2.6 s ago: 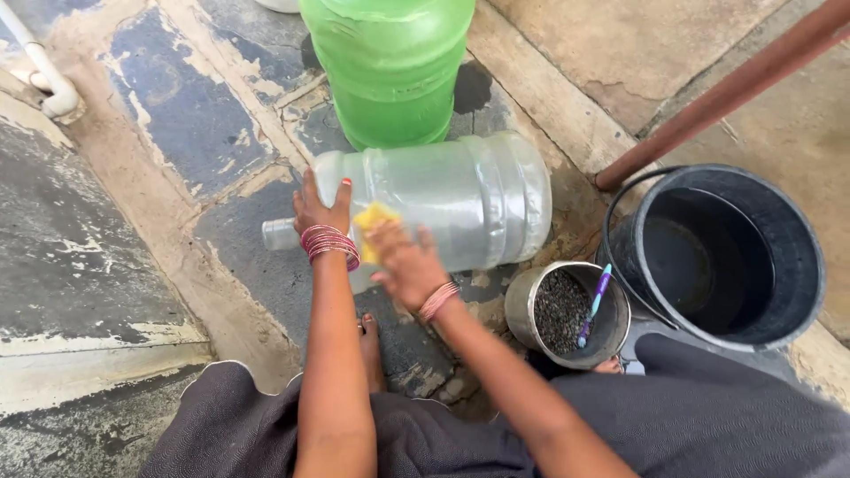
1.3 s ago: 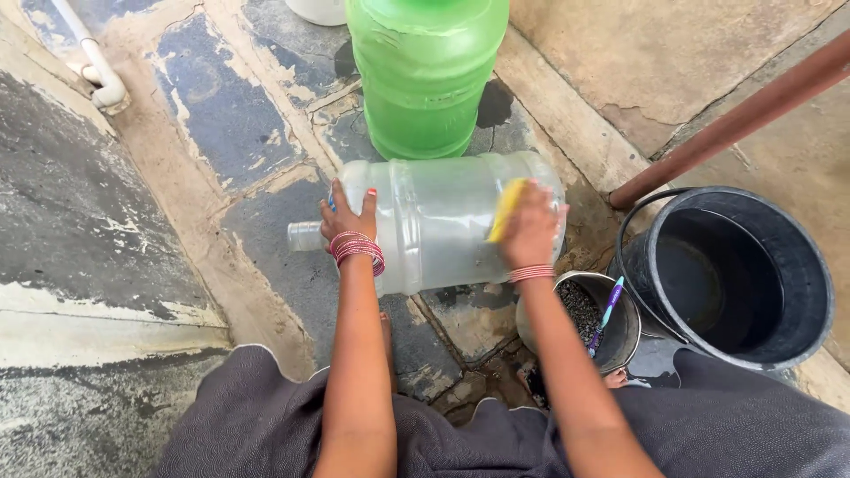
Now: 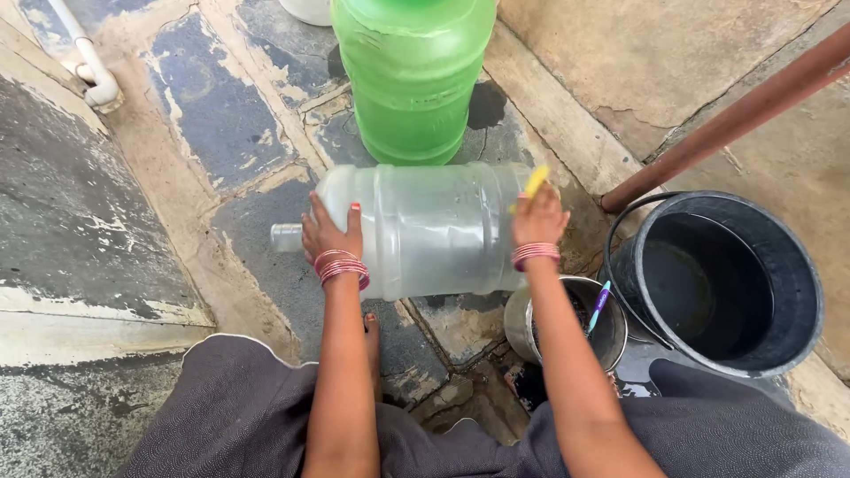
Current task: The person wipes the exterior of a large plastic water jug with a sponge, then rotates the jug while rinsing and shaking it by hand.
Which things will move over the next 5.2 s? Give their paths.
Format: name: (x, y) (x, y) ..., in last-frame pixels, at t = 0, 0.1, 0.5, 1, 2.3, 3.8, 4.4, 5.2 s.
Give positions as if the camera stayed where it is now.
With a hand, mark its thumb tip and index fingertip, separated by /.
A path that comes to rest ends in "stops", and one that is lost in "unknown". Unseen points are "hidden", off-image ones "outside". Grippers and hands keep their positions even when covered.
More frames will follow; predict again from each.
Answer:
large clear plastic water jug with blue lettering: (432, 230) (428, 226) (431, 224) (432, 222) (427, 231) (428, 223) (425, 223) (416, 218)
yellow sponge: (533, 186) (487, 185) (485, 198) (384, 211) (471, 213) (393, 206) (454, 207) (538, 203)
left hand: (360, 206)/(310, 193) (357, 199)/(313, 185) (362, 192)/(326, 179) (363, 189)/(330, 173) (358, 190)/(328, 174) (360, 195)/(317, 180) (361, 190)/(329, 169) (341, 211)/(292, 207)
right hand: (523, 194)/(546, 182) (461, 207)/(475, 196) (475, 221)/(484, 191) (377, 259)/(371, 213) (454, 241)/(474, 204) (400, 234)/(401, 219) (438, 225)/(463, 197) (548, 193)/(542, 208)

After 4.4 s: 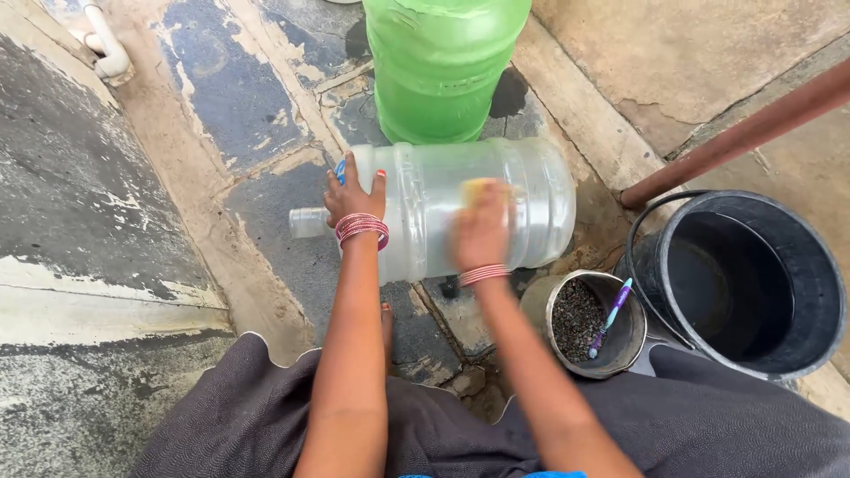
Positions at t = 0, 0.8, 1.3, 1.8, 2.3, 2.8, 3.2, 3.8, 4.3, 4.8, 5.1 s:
large clear plastic water jug with blue lettering: (446, 210) (436, 205) (449, 219) (444, 223) (433, 208) (443, 236) (434, 246) (616, 276) (541, 305) (583, 261) (551, 236)
yellow sponge: (479, 194) (576, 189) (404, 244) (493, 217) (579, 218) outside stops
left hand: (382, 175)/(348, 153) (361, 196)/(310, 192) (374, 186)/(336, 164) (376, 185)/(345, 162) (368, 175)/(338, 153) (288, 226)/(266, 249) (266, 243)/(276, 242) (363, 140)/(376, 67) (141, 297)/(145, 224) (82, 83)/(83, 15) (114, 98)/(96, 56)
right hand: (460, 212)/(487, 184) (572, 180)/(563, 195) (381, 280)/(386, 235) (441, 242)/(467, 209) (546, 221)/(550, 201) (577, 225)/(591, 220) (573, 197)/(562, 212) outside/(768, 283) (758, 347)/(689, 294) (817, 301)/(741, 252) (741, 276)/(686, 244)

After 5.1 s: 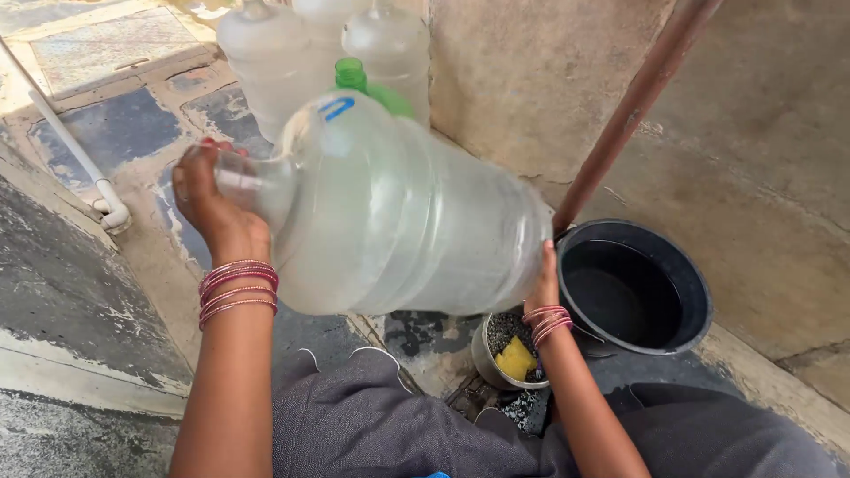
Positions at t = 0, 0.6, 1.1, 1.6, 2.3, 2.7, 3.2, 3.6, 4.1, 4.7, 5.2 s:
large clear plastic water jug with blue lettering: (398, 215) (400, 188) (397, 156) (452, 179) (417, 140) (410, 231) (423, 184) (404, 145) (416, 205) (424, 253) (435, 190)
left hand: (205, 150)/(198, 144) (165, 148)/(157, 125) (11, 196)/(31, 166) (138, 170)/(141, 141) (58, 208)/(67, 130) (252, 149)/(227, 140) (200, 155)/(183, 130) (107, 202)/(98, 157) (196, 164)/(179, 129) (243, 172)/(235, 174) (170, 170)/(181, 159)
right hand: (550, 241)/(535, 237) (614, 183)/(558, 180) (649, 205)/(623, 162) (681, 185)/(652, 185) (697, 192)/(614, 183) (558, 228)/(545, 238) (607, 217)/(593, 216) (661, 218)/(627, 195) (601, 223)/(562, 227) (578, 233)/(555, 229) (635, 216)/(631, 203)

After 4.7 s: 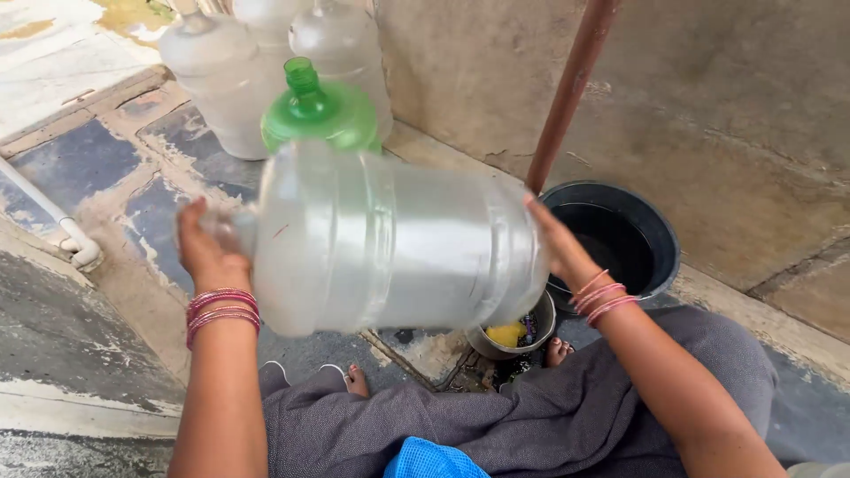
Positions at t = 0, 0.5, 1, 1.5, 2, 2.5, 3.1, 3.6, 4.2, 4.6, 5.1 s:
large clear plastic water jug with blue lettering: (388, 244) (381, 181) (375, 129) (360, 134) (387, 189) (377, 223) (413, 236) (415, 145) (429, 148) (439, 232) (469, 220)
left hand: (196, 196)/(190, 200) (120, 205)/(130, 193) (74, 225)/(82, 202) (48, 245)/(51, 217) (136, 212)/(140, 196) (156, 196)/(161, 195) (210, 212)/(216, 218) (117, 161)/(127, 138) (188, 194)/(198, 159) (249, 219)/(251, 210) (290, 168)/(294, 168)
right hand: (529, 200)/(511, 201) (572, 174)/(572, 163) (608, 176)/(605, 131) (606, 168)/(604, 135) (577, 177)/(562, 183) (532, 184)/(514, 190) (557, 187)/(552, 211) (621, 157)/(603, 147) (751, 112)/(630, 118) (595, 204)/(586, 207) (613, 191)/(597, 209)

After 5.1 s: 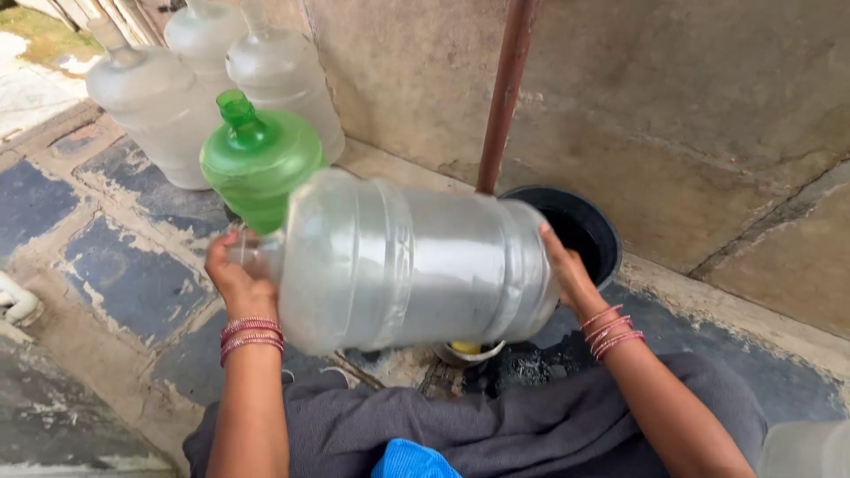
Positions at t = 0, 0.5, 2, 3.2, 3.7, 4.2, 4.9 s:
large clear plastic water jug with blue lettering: (412, 266) (410, 291) (376, 247) (388, 220) (385, 280) (400, 283) (401, 274)
left hand: (221, 231)/(226, 229) (225, 264)/(233, 260) (139, 327)/(154, 297) (112, 281)/(147, 241) (172, 257)/(178, 254) (196, 264)/(206, 263) (205, 253)/(204, 251)
right hand: (545, 227)/(537, 242) (544, 239)/(541, 264) (558, 211)/(559, 185) (606, 197)/(548, 203) (509, 242)/(512, 256) (530, 245)/(533, 257) (534, 234)/(535, 248)

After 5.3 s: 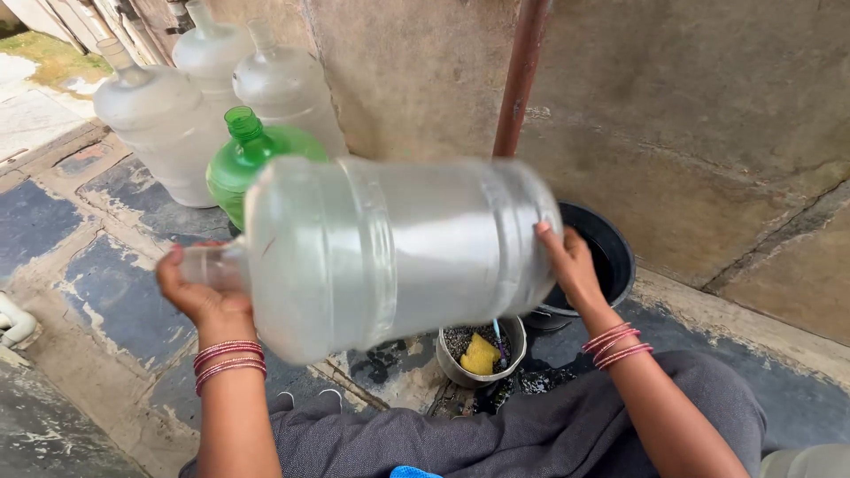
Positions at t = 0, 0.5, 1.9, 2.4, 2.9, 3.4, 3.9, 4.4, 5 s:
large clear plastic water jug with blue lettering: (394, 252) (421, 164) (462, 184) (437, 250) (488, 190) (454, 295) (498, 181) (460, 287) (511, 188)
left hand: (177, 250)/(191, 245) (152, 257)/(163, 215) (222, 217)/(257, 218) (251, 236)/(259, 244) (197, 228)/(221, 208) (272, 260)/(281, 294) (207, 228)/(222, 191) (272, 254)/(271, 288) (212, 227)/(223, 196)
right hand: (545, 231)/(544, 233) (684, 214)/(622, 169) (679, 210)/(643, 179) (583, 226)/(588, 233) (672, 208)/(625, 194) (572, 241)/(594, 270) (686, 214)/(637, 160) (577, 222)/(601, 252) (689, 221)/(634, 184)

